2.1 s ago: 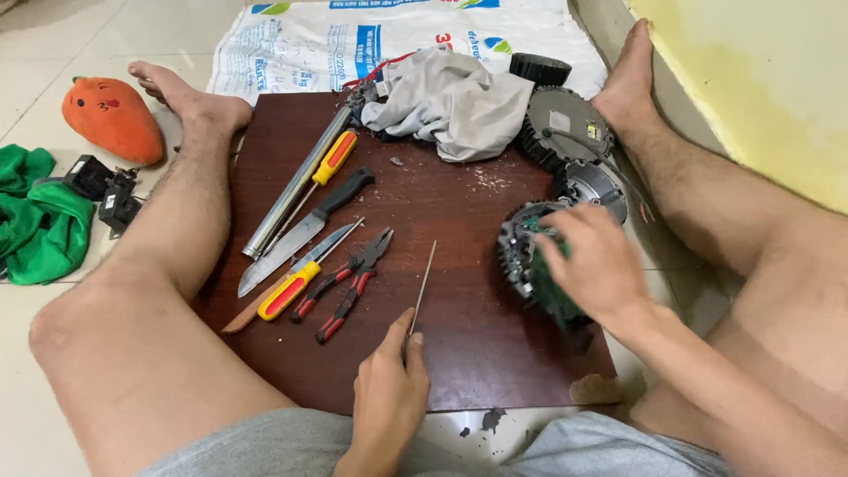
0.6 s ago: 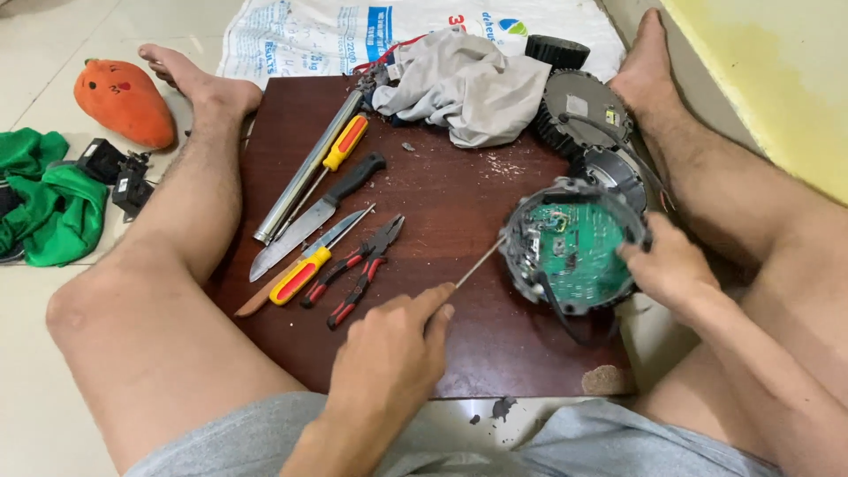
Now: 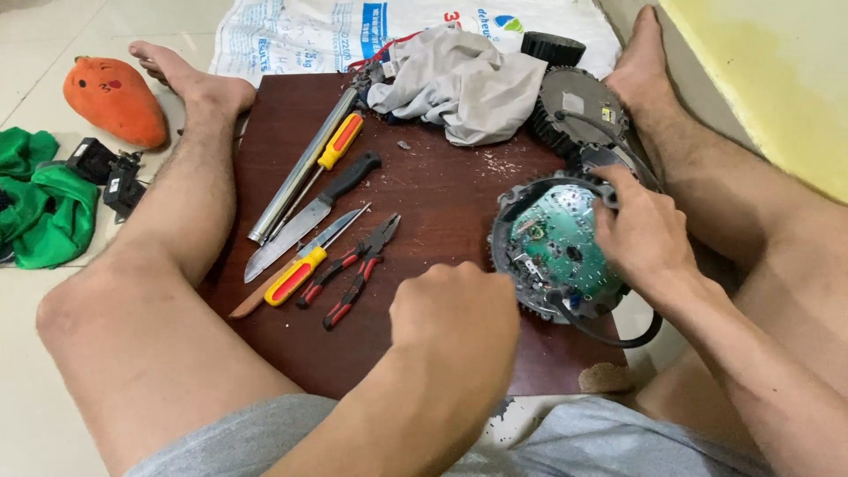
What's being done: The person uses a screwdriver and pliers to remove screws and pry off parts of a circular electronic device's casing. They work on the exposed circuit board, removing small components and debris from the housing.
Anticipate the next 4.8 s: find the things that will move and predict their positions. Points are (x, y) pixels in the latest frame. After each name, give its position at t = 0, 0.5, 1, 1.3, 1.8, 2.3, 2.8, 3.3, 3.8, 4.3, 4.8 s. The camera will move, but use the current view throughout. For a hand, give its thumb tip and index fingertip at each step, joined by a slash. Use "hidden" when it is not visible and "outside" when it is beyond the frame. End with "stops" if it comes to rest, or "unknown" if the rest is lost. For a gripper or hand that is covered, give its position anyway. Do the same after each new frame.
round finned housing with green circuit board: (559, 248) (563, 243) (576, 259) (573, 261) (569, 269) (575, 261) (599, 238) (585, 254) (589, 240) (599, 236) (575, 255)
blue-handled screwdriver: (470, 306) (490, 317) (469, 334) (461, 328) (464, 333) (504, 316) (542, 301) (540, 297) (537, 293) (535, 288) (477, 283)
left hand: (469, 358)/(476, 340) (484, 340)/(483, 340) (471, 334)/(471, 331) (460, 329)/(460, 324) (457, 338)/(458, 331) (503, 357)/(497, 346) (543, 325)/(538, 329) (501, 297)/(492, 287) (564, 316)/(541, 302) (545, 307)/(536, 302) (468, 289)/(479, 283)
right hand: (597, 206)/(597, 174) (601, 201)/(605, 174) (628, 229)/(641, 201) (624, 231)/(639, 205) (620, 239)/(636, 215) (625, 232)/(642, 211) (658, 219)/(679, 200) (639, 238)/(659, 219) (643, 238)/(673, 213) (648, 254)/(685, 228) (624, 239)/(647, 220)

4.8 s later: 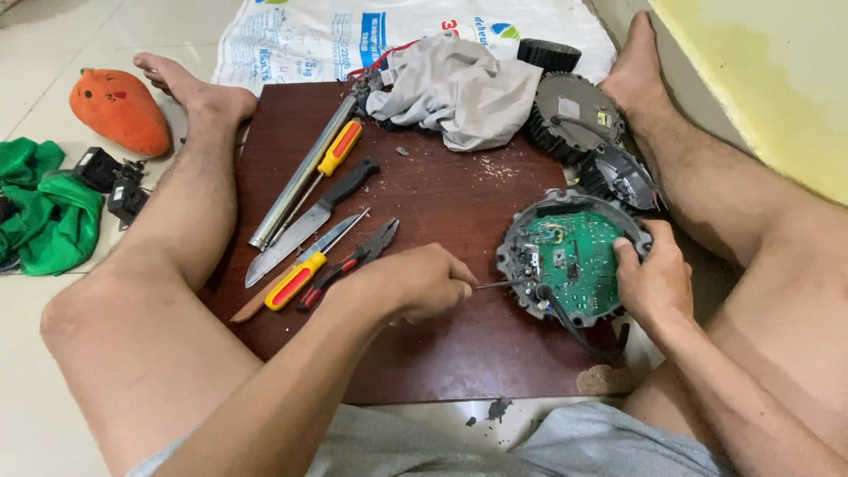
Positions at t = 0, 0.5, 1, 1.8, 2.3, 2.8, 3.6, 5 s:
round finned housing with green circuit board: (572, 258) (572, 255) (581, 251) (557, 262) (561, 261) (564, 263) (562, 261) (555, 255)
blue-handled screwdriver: (470, 288) (504, 308) (526, 311) (446, 291) (481, 317) (466, 316) (483, 331) (465, 306)
left hand: (461, 294)/(474, 288) (503, 324)/(498, 327) (539, 364)/(512, 310) (435, 296)/(457, 289) (476, 343)/(477, 326) (471, 330)/(469, 314) (493, 344)/(490, 325) (468, 323)/(465, 315)
right hand: (621, 242)/(644, 222) (623, 243)/(642, 224) (632, 258)/(660, 236) (608, 242)/(628, 218) (613, 240)/(628, 219) (617, 249)/(636, 234) (615, 251)/(637, 234) (606, 250)/(629, 229)

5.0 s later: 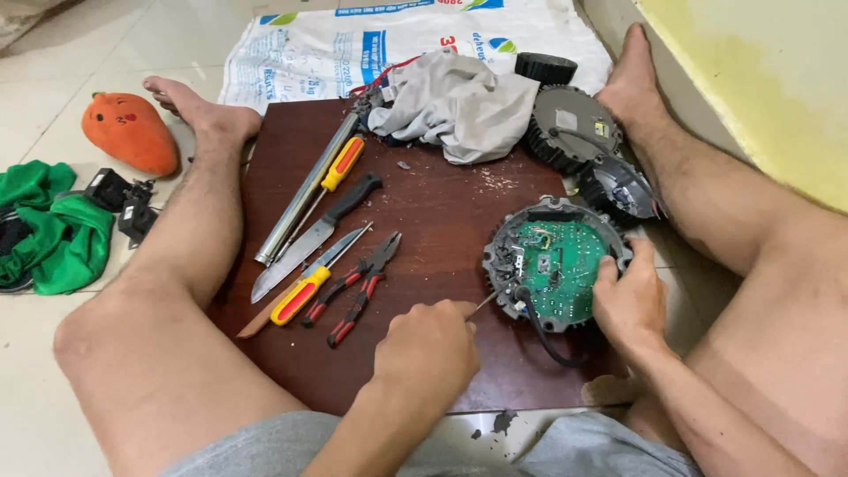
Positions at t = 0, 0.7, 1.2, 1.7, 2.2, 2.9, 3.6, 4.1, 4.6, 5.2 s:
round finned housing with green circuit board: (556, 264) (557, 262) (560, 260) (517, 221) (572, 246) (563, 262) (563, 263) (563, 265) (558, 266) (555, 267)
blue-handled screwdriver: (468, 315) (458, 315) (372, 338) (384, 337) stops
red and black pliers: (364, 280) (364, 280) (364, 280) (364, 280) (364, 280) (364, 280) (364, 280) (357, 275) (432, 284) (467, 274)
left hand: (471, 332)/(468, 325) (459, 321)/(464, 308) (384, 343)/(372, 335) (387, 354)/(369, 338) (371, 313)/(343, 277) (333, 324)/(308, 296) (349, 332)/(318, 298) (358, 298)/(330, 280) (405, 296)/(407, 273) (447, 287)/(443, 259)
right hand: (608, 258)/(630, 236) (610, 259)/(632, 241) (613, 250)/(639, 230) (523, 262)/(532, 198) (618, 250)/(619, 234) (612, 270)/(611, 258) (610, 271)/(612, 258) (608, 273)/(606, 256) (611, 273)/(617, 264) (610, 270)/(624, 247)

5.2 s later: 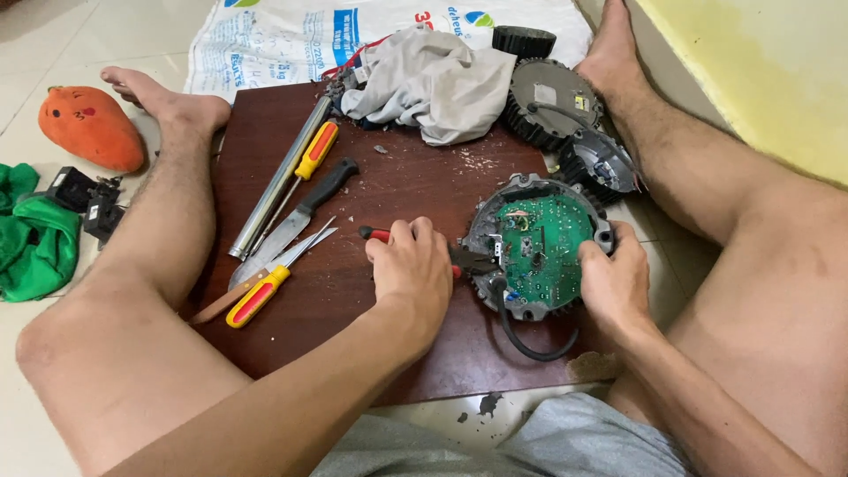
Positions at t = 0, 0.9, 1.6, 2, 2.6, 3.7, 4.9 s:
round finned housing with green circuit board: (537, 246) (528, 256) (511, 254) (504, 253) (509, 253) (482, 271) (481, 284)
red and black pliers: (444, 258) (449, 314) (451, 307) (428, 306) (438, 311) (402, 293) (393, 320)
left hand: (427, 273)/(421, 245) (467, 316)/(459, 342) (449, 276)/(467, 279) (447, 324)/(432, 340) (453, 333)/(437, 339) (404, 317)/(384, 295) (401, 351)/(393, 339)
right hand: (590, 247)/(604, 223) (582, 250)/(597, 225) (550, 272)/(542, 266) (552, 241)/(571, 213) (572, 214)/(560, 223) (521, 261)/(545, 244) (461, 257)/(518, 204)

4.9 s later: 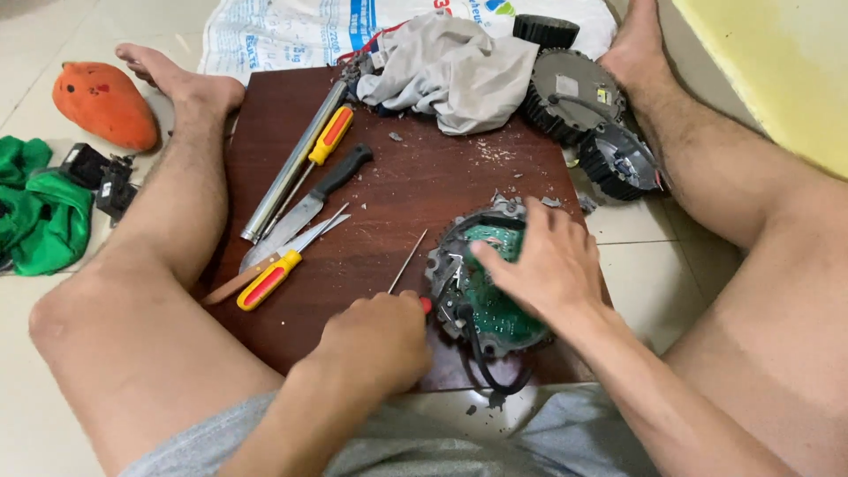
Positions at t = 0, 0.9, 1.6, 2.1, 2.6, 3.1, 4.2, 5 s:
round finned housing with green circuit board: (497, 278) (505, 301) (516, 298) (537, 266) (529, 267) (530, 237) stops
red and black pliers: (419, 307) (386, 287) (370, 304) (370, 304) (370, 304) (370, 304) (366, 299) (338, 310)
yellow and red screwdriver: (282, 266) (282, 266) (282, 266) (282, 266) (285, 263) (310, 273) (305, 279) (356, 257)
left hand: (416, 341)/(407, 329) (419, 291)/(386, 286) (457, 295)/(443, 289) (455, 282)/(445, 283) (327, 287)/(304, 271) (317, 289)/(295, 274) (380, 329)/(355, 299) (354, 254)/(350, 254)
right hand: (478, 249)/(539, 198) (457, 291)/(515, 212) (505, 254)/(540, 222) (591, 259)/(606, 260) (506, 287)/(531, 241) (504, 253)/(520, 222) (531, 241)/(525, 216) (521, 244)/(529, 219)

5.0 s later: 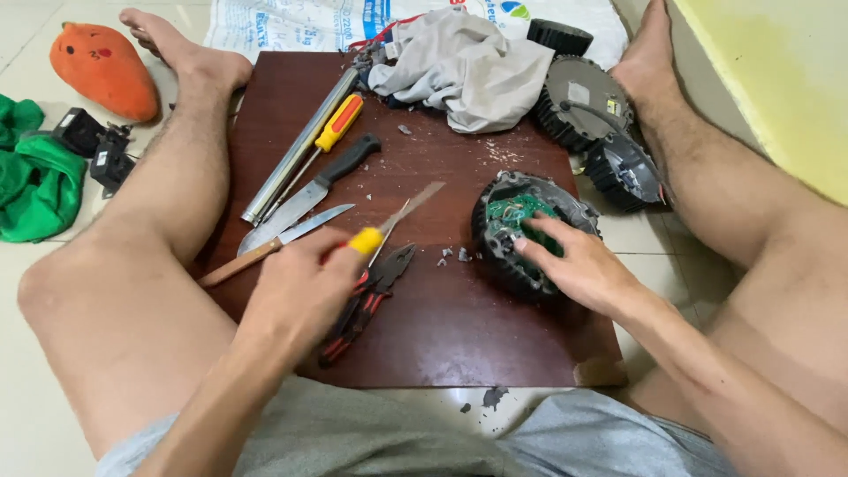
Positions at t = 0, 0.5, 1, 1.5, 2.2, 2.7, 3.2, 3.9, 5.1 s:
yellow and red screwdriver: (358, 246) (448, 275) (457, 292) (468, 295) (458, 302) (460, 293) (472, 305) (468, 315) (465, 331)
left hand: (356, 244)/(350, 243) (459, 286)/(441, 281) (464, 308)/(442, 307) (476, 314)/(451, 314) (468, 317)/(446, 307) (466, 288)/(459, 310) (474, 324)/(457, 319) (459, 301)/(458, 323) (477, 309)/(469, 327)
right hand: (521, 246)/(530, 222) (511, 254)/(519, 224) (512, 254)/(518, 224) (513, 257)/(518, 226) (513, 258)/(518, 225) (521, 262)/(511, 244) (525, 272)/(506, 242) stops

